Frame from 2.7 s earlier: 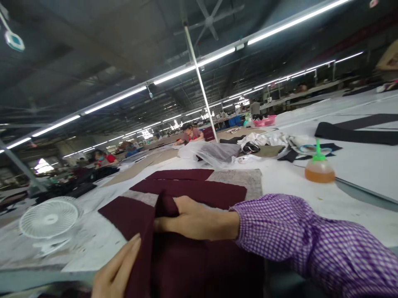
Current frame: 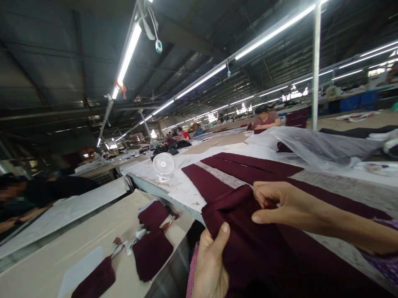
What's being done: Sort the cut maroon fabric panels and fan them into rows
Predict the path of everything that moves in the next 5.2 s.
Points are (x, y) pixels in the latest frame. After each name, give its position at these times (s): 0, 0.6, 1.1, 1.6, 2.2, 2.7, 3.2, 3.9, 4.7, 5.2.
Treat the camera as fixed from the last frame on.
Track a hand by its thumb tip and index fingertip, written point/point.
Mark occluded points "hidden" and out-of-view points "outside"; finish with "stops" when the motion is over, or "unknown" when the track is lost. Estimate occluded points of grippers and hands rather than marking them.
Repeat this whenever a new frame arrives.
stack of maroon fabric panels: (250, 238) (248, 237) (252, 239) (258, 245) (252, 240) (246, 236) (256, 244) (257, 246) (240, 232) (248, 239)
left hand: (230, 219)/(229, 215) (230, 219)/(227, 211) (233, 221)/(231, 212) (231, 222)/(235, 217) (230, 219)/(232, 217) (228, 216)/(228, 213) (230, 221)/(233, 219) (232, 223)/(235, 222) (218, 213)/(220, 212) (227, 223)/(225, 223)
right hand: (249, 214)/(274, 209) (243, 210)/(259, 218) (246, 218)/(260, 221) (241, 216)/(266, 225) (252, 204)/(251, 215) (243, 211)/(252, 222) (247, 219)/(241, 203) (256, 204)/(237, 209) (245, 234)/(246, 235) (245, 225)/(241, 225)

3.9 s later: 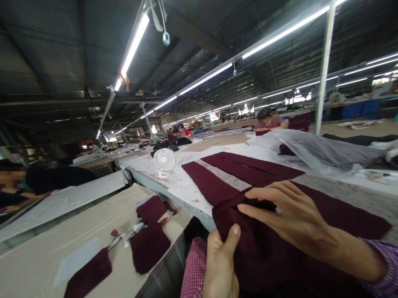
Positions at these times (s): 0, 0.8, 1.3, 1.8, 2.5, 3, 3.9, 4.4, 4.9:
stack of maroon fabric panels: (259, 245) (242, 231) (250, 238) (252, 240) (254, 240) (255, 238) (248, 239) stops
left hand: (235, 222)/(236, 221) (220, 211)/(221, 209) (229, 221)/(226, 221) (234, 226)/(229, 222) (210, 211)/(230, 207) (229, 225)/(229, 213) (229, 224)/(225, 221) (231, 223)/(225, 219) (231, 225)/(227, 223)
right hand: (260, 204)/(240, 208) (247, 233)/(247, 234) (247, 224)/(242, 224) unknown

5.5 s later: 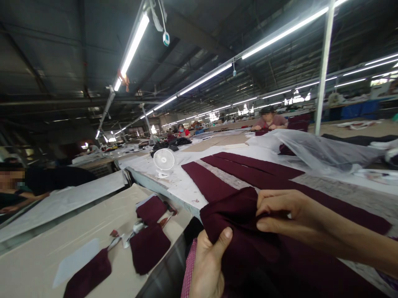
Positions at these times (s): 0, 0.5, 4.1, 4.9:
left hand: (231, 224)/(229, 223) (233, 225)/(231, 223) (208, 211)/(231, 207) (224, 230)/(223, 220)
right hand: (251, 222)/(260, 231) (251, 226)/(263, 222) (247, 219)/(240, 219) (246, 221)/(244, 220)

